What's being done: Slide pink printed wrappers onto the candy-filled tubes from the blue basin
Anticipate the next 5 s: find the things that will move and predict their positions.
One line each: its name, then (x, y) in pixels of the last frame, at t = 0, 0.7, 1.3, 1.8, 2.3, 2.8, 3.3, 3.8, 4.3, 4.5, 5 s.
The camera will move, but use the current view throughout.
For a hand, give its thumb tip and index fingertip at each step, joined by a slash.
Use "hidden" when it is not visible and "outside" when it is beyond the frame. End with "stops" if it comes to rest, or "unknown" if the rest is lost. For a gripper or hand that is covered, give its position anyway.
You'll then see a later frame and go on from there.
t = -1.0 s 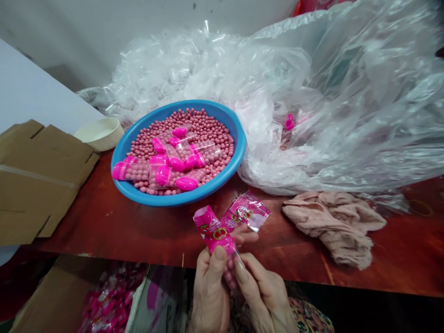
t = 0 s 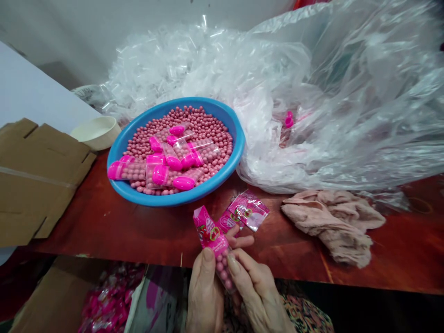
candy tube with pink cap: (225, 265) (226, 261) (223, 258) (220, 261) (216, 256) (214, 251) (215, 247) (217, 252) hidden hidden hidden
pink printed wrapper: (209, 230) (209, 235) (209, 232) (208, 231) (201, 230) (200, 226) (201, 231) (208, 241) hidden hidden hidden
crumpled beige cloth: (335, 223) (335, 223) (335, 223) (335, 223) (335, 223) (335, 223) (335, 223) (335, 223) (333, 214) (331, 213) (328, 225)
left hand: (212, 245)/(233, 240) (216, 248)/(229, 246) (212, 242)/(228, 239) (204, 242)/(225, 240) (204, 242)/(217, 234) (200, 239)/(217, 233) (204, 240)/(221, 234) (214, 251)/(227, 248) (210, 266)/(216, 258) (324, 248)/(334, 226) (253, 202)/(261, 196)
right hand: (226, 255)/(218, 273) (231, 266)/(217, 253) (226, 267)/(212, 266) (227, 268)/(212, 276) (217, 261)/(206, 268) (216, 255)/(208, 264) (212, 255)/(210, 265) (208, 262)/(210, 282) (326, 227)/(321, 217) (338, 233)/(321, 228) (274, 214)/(273, 206)

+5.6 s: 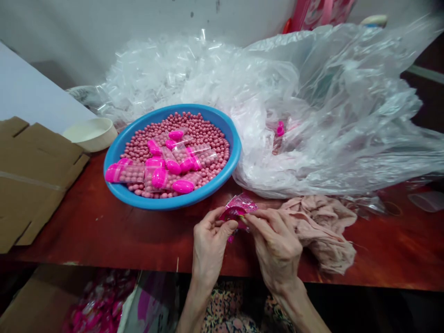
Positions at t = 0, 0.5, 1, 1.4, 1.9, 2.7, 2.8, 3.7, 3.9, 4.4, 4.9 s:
candy tube with pink cap: (202, 155) (202, 155) (202, 155) (196, 152) (225, 237) (233, 239) (234, 238) (233, 246) (233, 247) (222, 236) (223, 240)
pink printed wrapper: (234, 215) (231, 232) (210, 234) (184, 235) (184, 228) (205, 224) (206, 220) (211, 220) (216, 220) (211, 216) (211, 219)
left hand: (233, 217)/(231, 210) (238, 220)/(238, 227) (204, 219)/(201, 221) (168, 222)/(173, 229) (168, 218)/(177, 220) (198, 216)/(205, 221) (208, 218)/(209, 224) (224, 228)/(232, 230) (232, 230)/(237, 231) (214, 219)/(224, 221) (212, 222)/(223, 219)
right hand: (250, 217)/(242, 216) (243, 231)/(241, 250) (240, 219)/(227, 211) (202, 157)/(197, 158) (214, 242)/(223, 241) (225, 239)/(227, 240) (225, 239)/(227, 240) (221, 248)/(224, 256) (226, 246)/(226, 247) (227, 252)/(219, 243) (224, 246)/(215, 246)

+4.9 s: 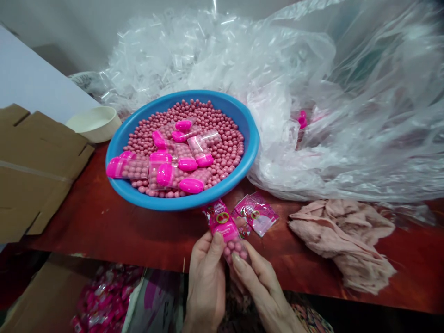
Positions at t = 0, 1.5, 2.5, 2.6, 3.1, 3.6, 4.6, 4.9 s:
candy tube with pink cap: (234, 247) (223, 257) (233, 258) (233, 255) (229, 262) (230, 261) (245, 259) (243, 258)
pink printed wrapper: (220, 220) (204, 230) (214, 229) (213, 228) (209, 236) (209, 235) (220, 251) (220, 252)
left hand: (222, 227)/(234, 223) (219, 237)/(231, 237) (221, 247)/(238, 241) (224, 249)/(238, 240) (215, 240)/(234, 236) (218, 247)/(232, 237) (204, 238)/(207, 250) (198, 233)/(208, 240)
right hand: (235, 254)/(224, 251) (226, 266)/(217, 254) (233, 262)/(223, 257) (232, 262)/(222, 261) (228, 288)/(216, 270) (226, 260)/(218, 271) (242, 251)/(231, 241) (244, 250)/(230, 243)

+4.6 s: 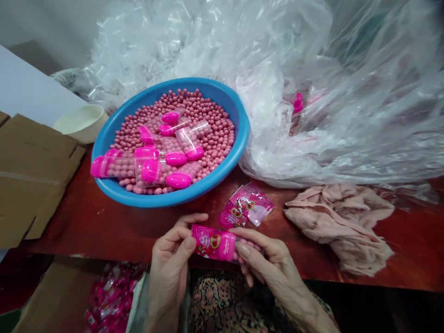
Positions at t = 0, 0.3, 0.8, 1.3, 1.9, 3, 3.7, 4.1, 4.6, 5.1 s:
candy tube with pink cap: (239, 250) (235, 250) (237, 249) (232, 253) (221, 257) (225, 253) (225, 252) (218, 256) (226, 263) (216, 282)
pink printed wrapper: (214, 243) (214, 245) (209, 233) (208, 229) (202, 227) (208, 223) (208, 222) (198, 228) (201, 245) (194, 269)
left hand: (196, 232)/(199, 244) (190, 228)/(200, 233) (214, 241)/(215, 237) (220, 244)/(222, 239) (215, 238)/(228, 241) (217, 242)/(228, 237) (211, 239)/(229, 234) (211, 236)/(224, 236) (179, 256)/(177, 237) (184, 245)/(186, 263)
right hand: (236, 243)/(226, 233) (237, 242)/(224, 235) (229, 253)/(226, 253) (228, 255)/(224, 269) (217, 266)/(208, 252) (224, 268)/(222, 241) (223, 269)/(221, 240) (216, 268)/(208, 253) (222, 264)/(215, 262) (214, 286)/(207, 285)

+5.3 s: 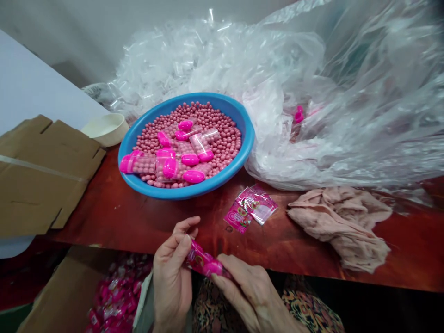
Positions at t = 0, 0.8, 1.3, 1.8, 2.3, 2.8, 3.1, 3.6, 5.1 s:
candy tube with pink cap: (221, 273) (243, 225) (254, 224) (254, 224) (256, 229) (241, 258) (241, 259) (246, 256) (240, 252)
pink printed wrapper: (200, 258) (195, 241) (213, 246) (211, 253) (206, 242) (212, 247) (211, 248) (212, 245) (211, 243)
left hand: (188, 233)/(192, 242) (184, 228)/(185, 231) (202, 231)/(203, 234) (209, 238)/(211, 237) (203, 227)/(205, 230) (215, 228)/(214, 236) (214, 228)/(215, 238) (216, 241)/(219, 247) (229, 262)/(228, 259)
right hand: (221, 276)/(213, 278) (245, 228)/(239, 212) (232, 241)/(221, 233) (240, 255)/(225, 235) (261, 235)/(260, 232) (260, 258)/(252, 256) (257, 258)/(245, 259) (261, 261)/(250, 259) (244, 265)/(236, 241)

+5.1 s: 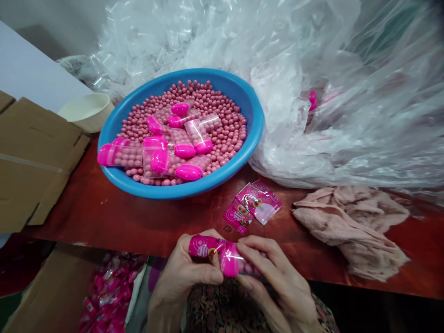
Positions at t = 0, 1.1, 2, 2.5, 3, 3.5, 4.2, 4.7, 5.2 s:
candy tube with pink cap: (241, 262) (248, 248) (252, 249) (238, 247) (236, 255) (236, 262) (249, 266) (245, 278) (243, 268)
pink printed wrapper: (207, 250) (215, 235) (222, 232) (215, 223) (206, 229) (213, 231) (217, 251) (215, 264) (212, 251)
left hand: (228, 275)/(226, 267) (236, 250)/(219, 231) (236, 247)/(228, 239) (228, 239)/(227, 231) (220, 234)/(227, 235) (230, 243)/(235, 242) (196, 256)/(189, 246) (195, 253)/(203, 265) (217, 266)/(220, 248)
right hand: (244, 274)/(236, 247) (247, 257)/(248, 237) (241, 255)/(249, 234) (236, 262)/(242, 233) (229, 260)/(229, 243) (226, 267)/(220, 261) (236, 255)/(232, 248) (232, 263)/(230, 257) (237, 259)/(233, 253)

